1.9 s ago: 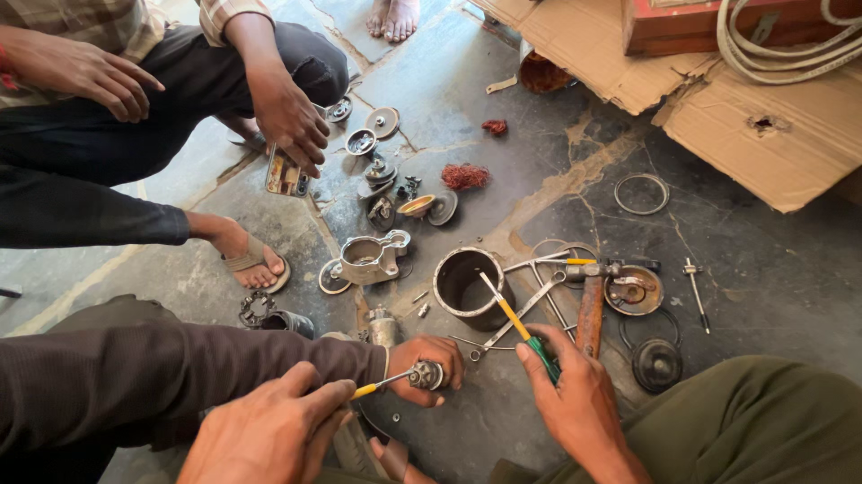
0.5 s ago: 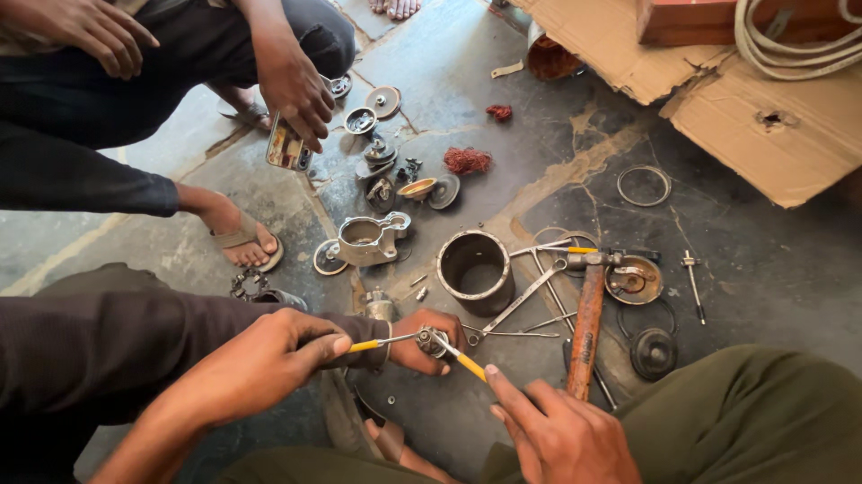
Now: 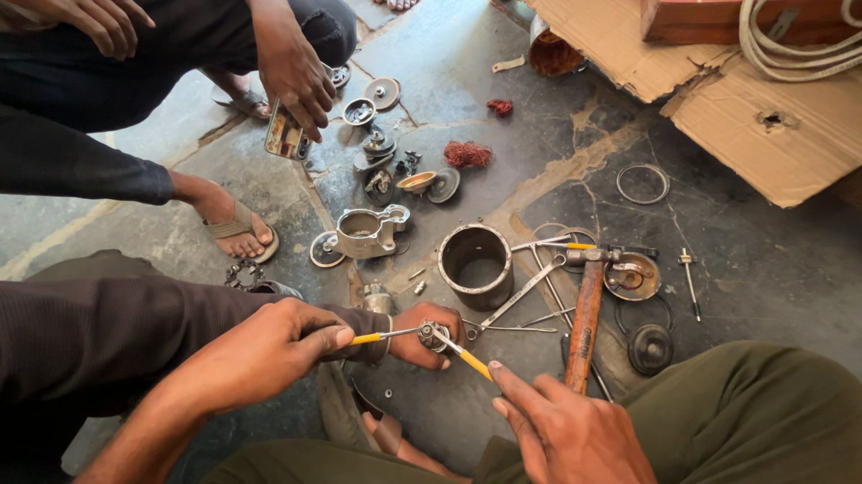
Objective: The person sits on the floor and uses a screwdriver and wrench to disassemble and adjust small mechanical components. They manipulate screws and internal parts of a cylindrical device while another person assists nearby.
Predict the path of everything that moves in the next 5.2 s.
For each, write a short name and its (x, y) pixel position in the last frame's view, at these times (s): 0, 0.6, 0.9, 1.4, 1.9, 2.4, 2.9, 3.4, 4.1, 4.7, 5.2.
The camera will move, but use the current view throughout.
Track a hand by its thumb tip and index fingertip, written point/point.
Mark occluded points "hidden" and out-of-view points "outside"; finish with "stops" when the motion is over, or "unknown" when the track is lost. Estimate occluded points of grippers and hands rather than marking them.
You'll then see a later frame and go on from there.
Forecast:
green-handled flat screwdriver with yellow sleeve: (356, 340) (347, 338) (343, 332) (344, 325) (350, 338) (363, 318) (366, 320) (372, 323) (381, 322) (383, 311) (374, 372)
green-handled screwdriver with yellow sleeve: (490, 376) (498, 357) (494, 356) (485, 340) (495, 372) (501, 373) (496, 358) (499, 363) (496, 327) (458, 319) (550, 337)
left hand: (355, 332)/(336, 349) (344, 332)/(344, 355) (340, 326)/(337, 352) (340, 318)/(344, 341) (340, 330)/(352, 349) (362, 311)/(347, 319) (367, 312)/(347, 329) (373, 312)/(356, 330) (381, 313)/(359, 331) (375, 308)/(355, 327) (377, 363)/(363, 383)
right hand: (506, 411)/(492, 359) (503, 375)/(489, 341) (499, 367)/(489, 335) (497, 348)/(480, 338) (503, 392)/(499, 353) (502, 386)/(498, 349) (498, 373)/(494, 341) (502, 374)/(495, 346) (493, 347)/(497, 295) (459, 383)/(463, 365) (560, 387)/(558, 342)

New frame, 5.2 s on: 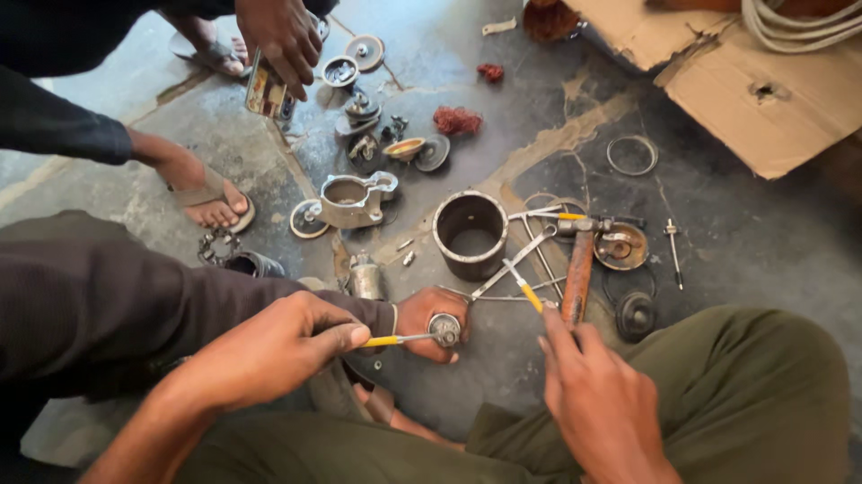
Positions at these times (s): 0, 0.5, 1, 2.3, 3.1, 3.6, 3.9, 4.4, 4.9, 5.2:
green-handled flat screwdriver with yellow sleeve: (366, 343) (365, 315) (376, 340) (410, 291) (340, 303) (360, 249) (374, 254) (471, 288) (330, 255) (379, 253)
green-handled screwdriver with yellow sleeve: (539, 307) (526, 337) (552, 340) (492, 287) stops
left hand: (370, 334)/(354, 354) (361, 308)/(369, 331) (362, 339)/(375, 352) (407, 309)/(407, 284) (324, 272)/(318, 253) (307, 249)/(372, 224) (338, 261)/(385, 253) (472, 299)/(471, 303) (263, 273)/(353, 268) (314, 252)/(398, 262)
right hand: (550, 355)/(549, 311) (534, 353)/(541, 319) (559, 367)/(568, 325) (459, 321)/(457, 286) (454, 325)/(444, 286) (443, 334)/(425, 294) (442, 334)/(426, 292) (458, 338)/(458, 300) (447, 336)/(428, 296) (448, 334)/(432, 296)

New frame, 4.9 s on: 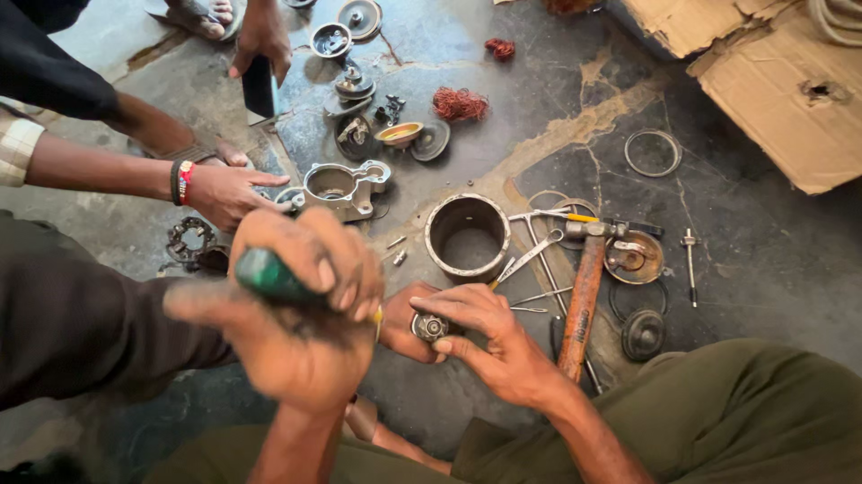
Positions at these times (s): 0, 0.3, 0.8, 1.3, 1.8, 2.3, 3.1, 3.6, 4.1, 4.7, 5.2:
green-handled flat screwdriver with yellow sleeve: (296, 286) (356, 280) (483, 356) (597, 273) (582, 288) (544, 299) (505, 320) (497, 314) stops
green-handled screwdriver with yellow sleeve: (492, 286) (492, 286) (492, 286) (456, 301) (461, 356) (288, 357) (380, 244) (369, 245) (404, 236) (409, 248) (418, 254)
left hand: (207, 316)/(327, 296) (276, 285)/(381, 286) (479, 370)/(508, 337) (453, 359)/(456, 308) (454, 383)/(450, 355) (241, 339)/(254, 305) (400, 252)/(396, 226) (393, 242)/(378, 218) (401, 256)/(418, 217) (431, 268)/(415, 220) (437, 278)/(423, 232)
right hand: (437, 350)/(419, 305) (439, 348)/(423, 306) (532, 385)/(516, 341) (605, 259)/(595, 249) (556, 267)/(548, 293) (525, 293)/(512, 291) (462, 319)/(476, 294) (460, 321)/(462, 289) stops

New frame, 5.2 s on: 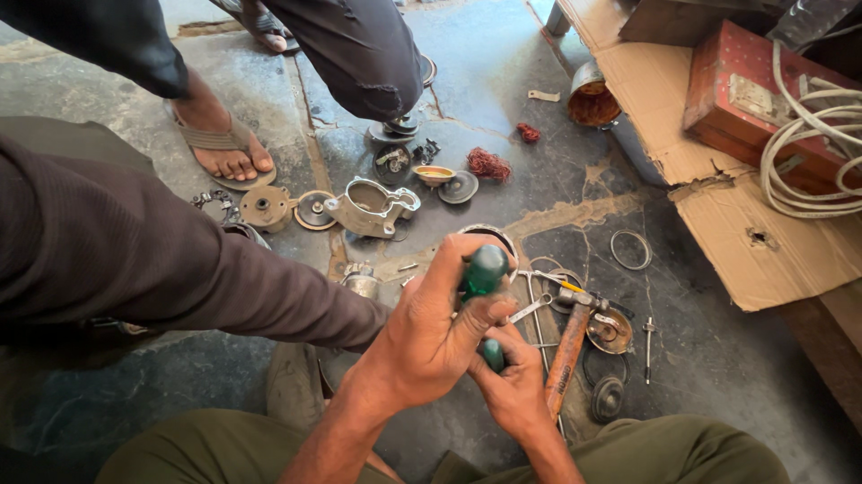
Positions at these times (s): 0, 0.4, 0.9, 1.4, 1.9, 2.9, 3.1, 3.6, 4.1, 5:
green-handled flat screwdriver with yellow sleeve: (490, 354) (493, 355) (495, 357) (494, 362) hidden hidden hidden (486, 351) (543, 375) (546, 372)
green-handled screwdriver with yellow sleeve: (481, 276) (522, 324) (498, 286) (479, 294) (491, 311) (522, 354) (513, 343) (477, 307) (417, 312) (426, 312)
left hand: (505, 297)/(498, 257) (541, 355)/(542, 299) (521, 298)/(515, 267) (516, 314)/(492, 274) (527, 334)/(509, 290) (512, 381)/(568, 304) (509, 378)/(559, 300) (501, 351)/(499, 300) (390, 286)/(423, 314) (396, 272)/(421, 298)
right hand: (459, 354)/(461, 328) (475, 364)/(474, 353) (467, 364)/(469, 342) (461, 357)/(461, 339) (459, 358)/(461, 354) (455, 364)/(460, 347) (456, 360)/(456, 346) (449, 353)/(453, 335) (553, 352)/(530, 341) (553, 382)/(590, 374)

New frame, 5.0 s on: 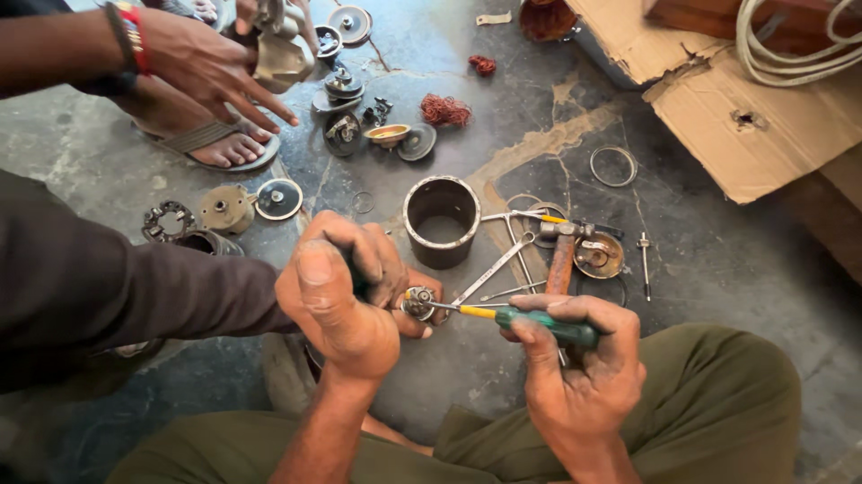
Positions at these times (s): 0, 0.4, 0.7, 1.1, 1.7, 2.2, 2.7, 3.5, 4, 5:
green-handled flat screwdriver with yellow sleeve: (504, 315) (489, 307) hidden (444, 314) (479, 340) (455, 339) (472, 375) (467, 380) stops
green-handled screwdriver with yellow sleeve: (361, 281) (364, 282) (371, 276) (355, 260) (339, 265) (337, 269) (336, 278) (353, 265) (350, 266) (365, 274)
thin steel rod: (486, 305) (486, 305) (486, 305) (486, 305) (486, 305) (486, 305) (486, 305) (467, 306) (452, 307) hidden
left hand: (305, 248)/(363, 267) (311, 248)/(370, 268) (324, 249)/(380, 270) (289, 229)/(355, 251) (273, 261)/(335, 258) (270, 276)/(333, 271) (265, 271)/(337, 272) (297, 244)/(338, 251) (292, 250)/(335, 253) (316, 252)/(356, 262)
right hand: (526, 321)/(563, 306) (526, 286)/(561, 271) (434, 211)/(480, 181) (444, 338)/(486, 316) (472, 386)/(490, 354) (454, 392)/(456, 353) (496, 391)/(467, 360) (472, 308)/(465, 282) (488, 363)/(456, 299) (492, 335)/(473, 301)

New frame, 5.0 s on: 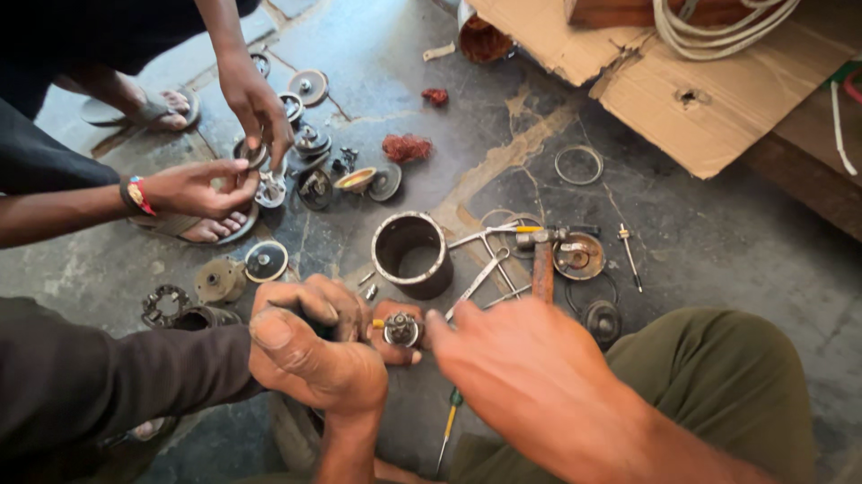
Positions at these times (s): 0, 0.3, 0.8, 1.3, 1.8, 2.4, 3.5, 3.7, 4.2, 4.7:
green-handled screwdriver with yellow sleeve: (323, 328) (316, 328) (298, 325) (280, 342) (312, 340) (313, 340) (295, 342) (296, 341) (332, 319) (347, 352)
thin steel rod: hidden hidden (434, 344) (429, 339) (442, 295) (533, 281) (428, 309) (429, 309) (420, 306) (418, 307)
left hand: (262, 320)/(320, 316) (250, 324)/(313, 314) (222, 328)/(289, 311) (199, 362)/(266, 331) (247, 353)/(312, 328) (254, 351)/(317, 333) (216, 354)/(290, 331) (214, 356)/(287, 327) (264, 315)/(316, 304) (309, 374)/(299, 334)
right hand: (471, 360)/(450, 329) (414, 353)/(425, 353) (465, 389)/(440, 333) (475, 396)/(443, 351) (462, 332)/(454, 299) (450, 327)/(443, 308) (432, 310)/(443, 301) (433, 307)/(444, 302) (428, 300)/(437, 291) (424, 302)/(433, 294)

